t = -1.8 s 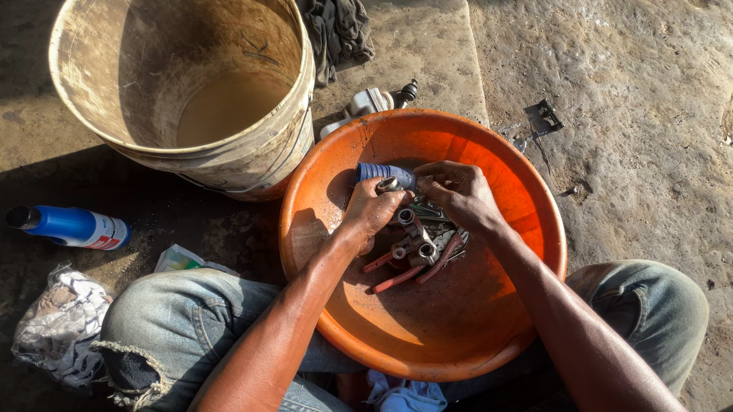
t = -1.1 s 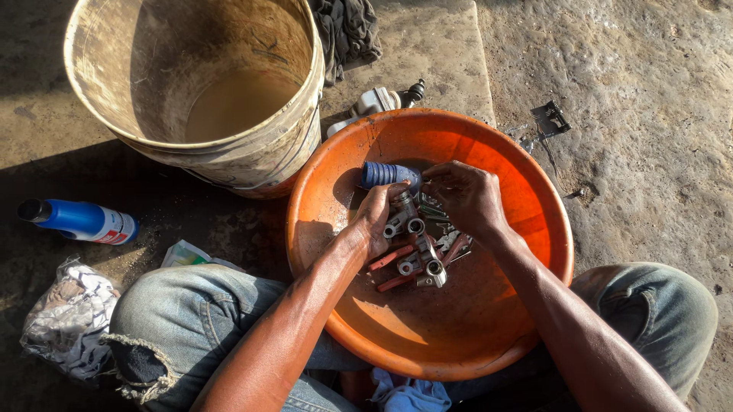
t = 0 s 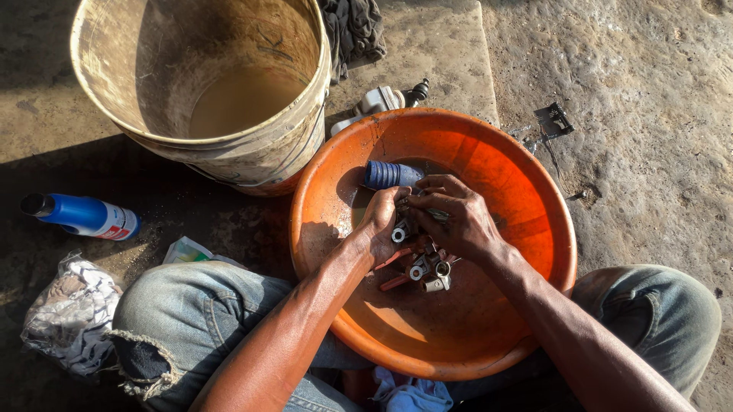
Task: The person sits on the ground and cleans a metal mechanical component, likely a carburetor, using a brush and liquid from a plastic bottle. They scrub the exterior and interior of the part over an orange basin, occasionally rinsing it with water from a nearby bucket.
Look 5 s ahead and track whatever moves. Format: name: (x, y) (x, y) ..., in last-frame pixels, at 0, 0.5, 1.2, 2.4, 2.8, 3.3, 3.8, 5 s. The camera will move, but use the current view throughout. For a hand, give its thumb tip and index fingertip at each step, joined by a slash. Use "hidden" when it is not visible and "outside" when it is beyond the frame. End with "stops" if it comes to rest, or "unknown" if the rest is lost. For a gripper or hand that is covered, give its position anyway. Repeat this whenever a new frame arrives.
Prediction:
silver metal cylinder body with ports: (416, 243) (415, 244) (418, 248) (422, 249) (421, 250) (419, 248) (426, 250) (435, 249)
right hand: (415, 216)/(410, 201) (413, 220)/(408, 206) (419, 223)/(416, 209) (416, 225)/(415, 212) (438, 207)/(437, 194) (467, 211)/(457, 206) (424, 214)/(418, 200) (425, 221)/(424, 211)

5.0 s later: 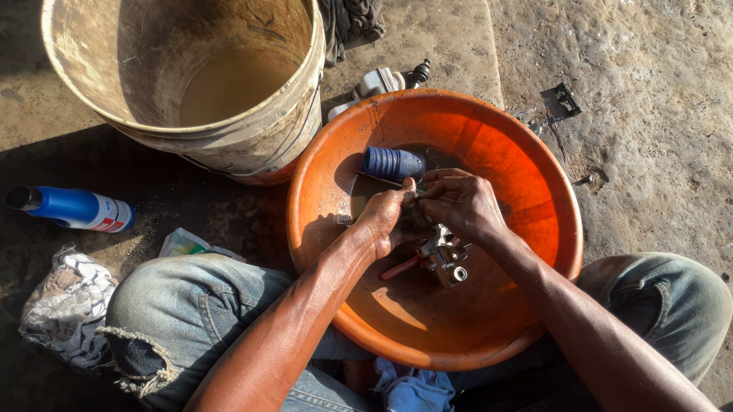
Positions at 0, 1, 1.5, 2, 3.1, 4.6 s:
right hand: (424, 211)/(423, 201) (424, 203)/(423, 194) (455, 180)/(457, 175) (425, 204)/(422, 191) (427, 207)/(424, 195) (440, 192)/(435, 180)

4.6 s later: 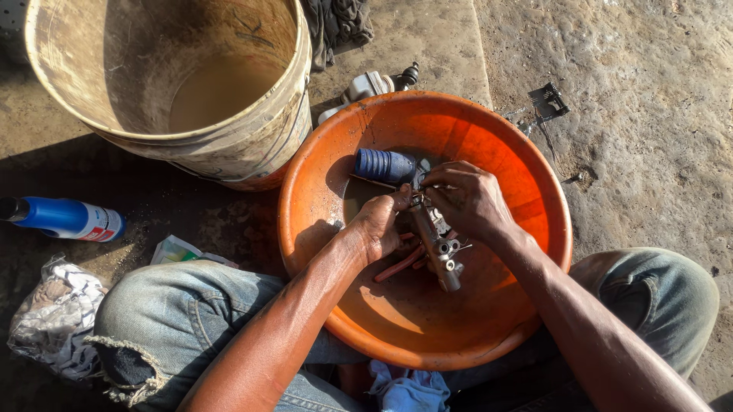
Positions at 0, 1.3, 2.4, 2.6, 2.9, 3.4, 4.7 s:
silver metal cylinder body with ports: (434, 239) (432, 246) (425, 249) (420, 234) (422, 239) stops
left hand: (409, 185)/(418, 195) (411, 183)/(424, 194) (414, 185)/(417, 204) (390, 184)/(401, 190) (395, 183)/(402, 195) (396, 183)/(405, 195) (402, 190)/(409, 207)
right hand: (431, 192)/(425, 181) (426, 219)/(416, 205) (439, 185)/(435, 173) (432, 191)/(428, 176) (407, 209)/(403, 194) (410, 206)/(405, 191) (431, 189)/(426, 179)

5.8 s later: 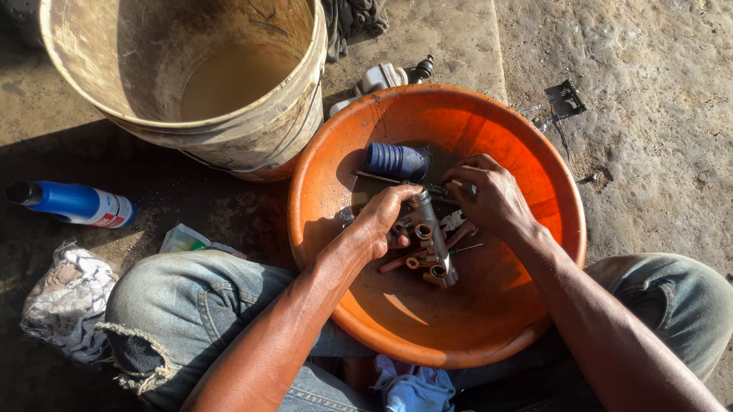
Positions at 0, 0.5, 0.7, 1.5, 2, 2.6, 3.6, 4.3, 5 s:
silver metal cylinder body with ports: (431, 238) (425, 233) (420, 233) (421, 234) (419, 234) (424, 240) (415, 246) (398, 208) (388, 217)
left hand: (415, 186)/(417, 204) (437, 207)/(432, 208) (425, 204)/(421, 204) (389, 167)/(431, 186) (436, 214)/(432, 205) (436, 222)/(415, 204) (426, 211)/(409, 205) (404, 196)/(414, 170) (387, 159)/(406, 177)
right hand: (449, 185)/(445, 175) (465, 200)/(461, 189) (456, 182)/(449, 171) (421, 200)/(414, 187) (451, 185)/(446, 176) (431, 197)/(425, 183) (422, 205)/(417, 191) (457, 170)/(458, 169) (414, 225)/(391, 187)

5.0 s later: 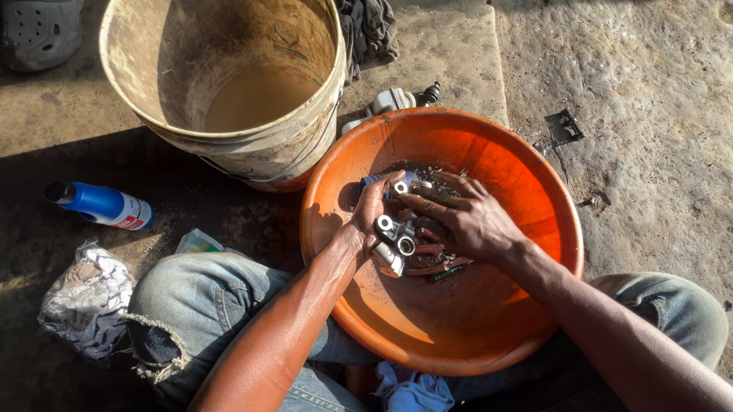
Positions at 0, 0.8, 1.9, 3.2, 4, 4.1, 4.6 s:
silver metal cylinder body with ports: (396, 227) (406, 222) (404, 200) (392, 177) (381, 160) stops
small green-handled screwdriver: (449, 272) (449, 272) (449, 272) (449, 272) (449, 272) (446, 279) (457, 218)
left hand: (398, 172)/(414, 189) (419, 207)/(421, 182) (418, 173)/(425, 184) (389, 156)/(407, 174) (371, 147)/(389, 155) stops
right hand: (423, 233)/(403, 196) (449, 188)/(459, 197) (452, 179)/(452, 191) (470, 192)/(459, 175) (450, 246)/(441, 237) (451, 268)/(435, 269) (453, 222)/(455, 211)

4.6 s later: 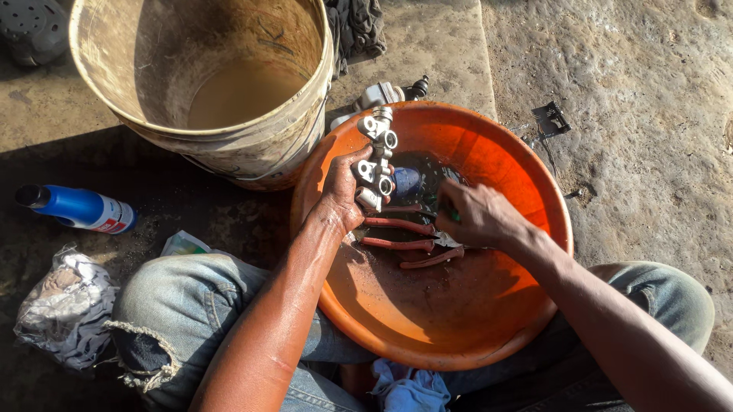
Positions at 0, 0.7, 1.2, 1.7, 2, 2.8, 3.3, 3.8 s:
silver metal cylinder body with ports: (376, 160) (387, 164) (386, 160) (386, 158) (391, 158) (389, 156) (385, 152) (386, 149)
small green-handled screwdriver: (451, 211) (461, 166) (435, 180) (438, 188) (439, 191) (431, 202) (440, 185) (425, 196)
left hand: (368, 146)/(382, 155) (378, 146)/(400, 156) (376, 163)/(402, 149) (376, 166)/(404, 149) (379, 167)/(409, 153) (379, 164)/(405, 150) (383, 174)/(390, 152) (386, 178)/(391, 149)
right hand: (446, 217)/(448, 206) (443, 172)/(451, 156) (413, 188)/(420, 178) (416, 198)/(422, 195) (416, 203)/(424, 198) (421, 206)/(414, 202) (415, 191)/(425, 189) (409, 197)/(408, 195)

